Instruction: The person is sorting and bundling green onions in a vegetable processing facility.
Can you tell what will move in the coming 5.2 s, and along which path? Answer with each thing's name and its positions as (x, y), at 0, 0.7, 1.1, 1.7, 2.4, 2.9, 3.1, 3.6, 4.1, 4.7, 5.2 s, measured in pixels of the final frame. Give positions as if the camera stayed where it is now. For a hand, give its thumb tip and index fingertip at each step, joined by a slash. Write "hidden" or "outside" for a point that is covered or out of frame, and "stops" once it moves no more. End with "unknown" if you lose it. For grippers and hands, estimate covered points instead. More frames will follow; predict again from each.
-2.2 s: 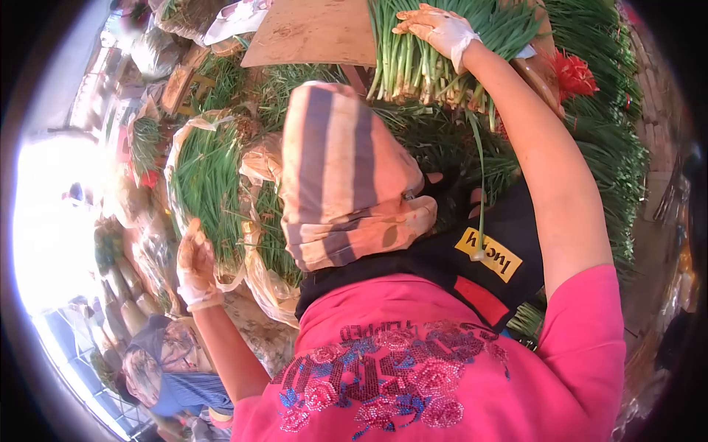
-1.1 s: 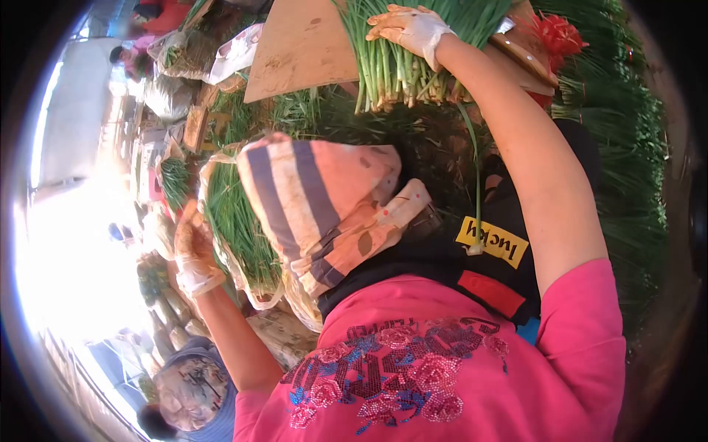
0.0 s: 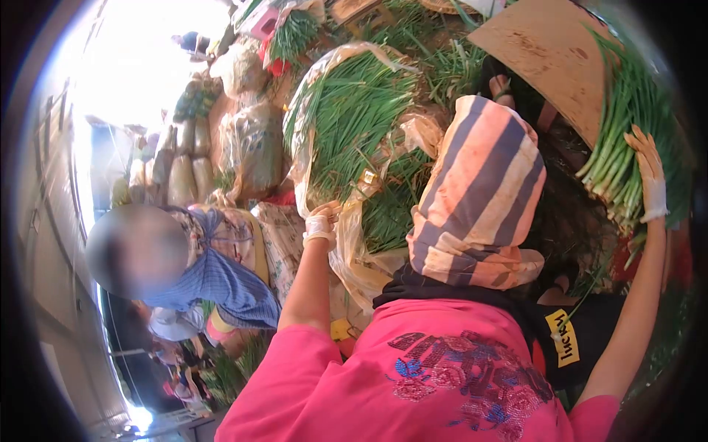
translucent orange plastic bag: (360, 238) (360, 238) (361, 240) (357, 224) (352, 217) (355, 222) (352, 232) (352, 223) (298, 182) (309, 209) (332, 212)
left hand: (331, 208)/(335, 201) (326, 164)/(330, 158) (354, 241)/(356, 240) (360, 241)/(356, 242) (373, 236)/(368, 222) (340, 235)/(336, 232) (352, 259)/(346, 249) (348, 249)/(342, 249) (270, 210)/(263, 195) (251, 260)/(261, 254) (354, 246)/(356, 254)
right hand: (640, 153)/(632, 137) (635, 136)/(626, 106) (439, 242)/(429, 231) (443, 227)/(434, 221) (443, 225)/(434, 219) (442, 225)/(433, 221) (444, 224)/(435, 223) (445, 225)/(434, 220) (417, 216)/(402, 206) (360, 268)/(352, 244) (376, 274)/(375, 273)

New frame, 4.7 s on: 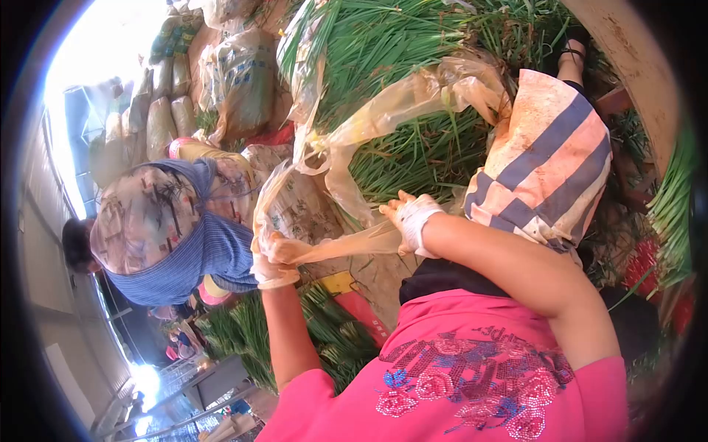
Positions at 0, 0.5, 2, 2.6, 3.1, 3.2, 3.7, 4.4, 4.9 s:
translucent orange plastic bag: (337, 166) (356, 163) (425, 99) (397, 72) (409, 63) (412, 55) (435, 57) (461, 73) (477, 65)
left hand: (259, 235)/(271, 224) (378, 201)/(378, 209) (417, 126)/(396, 91) (361, 58)/(356, 58) (467, 84)/(457, 60) (461, 78)/(445, 56) (467, 90)/(455, 68) (482, 122)/(477, 105) (459, 122)/(459, 109)
right hand: (409, 246)/(395, 213) (425, 252)/(421, 248) (481, 140)/(477, 114) (432, 96)/(428, 93) (477, 57)/(479, 48) (478, 59)/(482, 53) (494, 74)/(499, 68) (528, 91)/(522, 76) (530, 92)/(519, 80)

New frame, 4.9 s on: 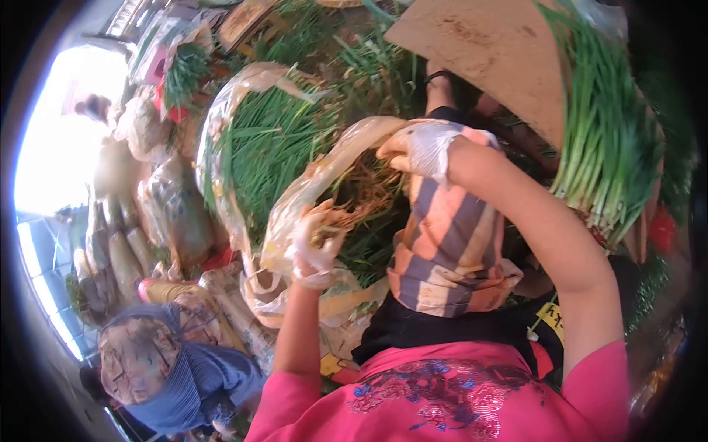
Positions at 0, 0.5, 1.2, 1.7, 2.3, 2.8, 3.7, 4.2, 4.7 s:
translucent orange plastic bag: (310, 193) (315, 313) stops
bunch of untrimmed green onions: (360, 210) (223, 240) (550, 146) (539, 178) (619, 211) (685, 166) hidden hidden hidden
left hand: (341, 224)/(336, 214) (141, 255)/(141, 220) (544, 223)/(553, 220) (494, 287)/(508, 281) (506, 330)/(525, 323) unknown
right hand: (396, 161)/(385, 151) (573, 121)/(573, 118) (592, 262)/(584, 254) (603, 224)/(589, 213) (663, 147)/(642, 127) unknown

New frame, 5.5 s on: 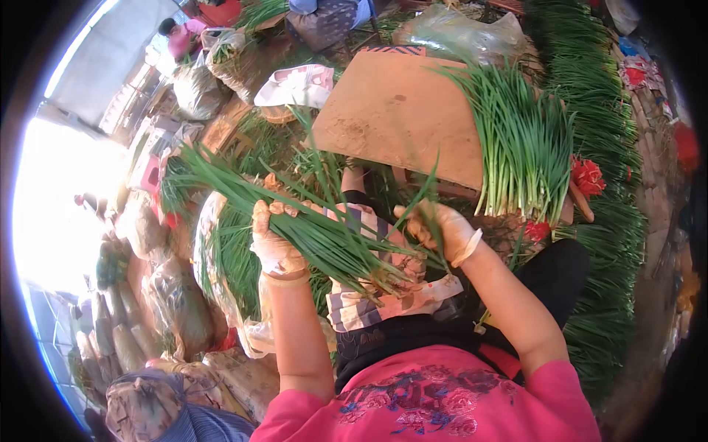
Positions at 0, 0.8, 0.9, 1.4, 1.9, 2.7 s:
bunch of untrimmed green onions: (299, 227) (284, 234) (287, 233) (287, 243) (297, 254) (260, 234)
left hand: (262, 210)/(270, 188) (240, 222)/(248, 212) (246, 227)/(255, 215) (243, 231)/(249, 218) (259, 237)/(258, 221) (281, 220)/(281, 210)
right hand: (415, 205)/(402, 210) (433, 230)/(432, 235) (426, 230)/(424, 237) (442, 223)/(433, 224) (432, 225)/(433, 232) (478, 275)/(469, 244)

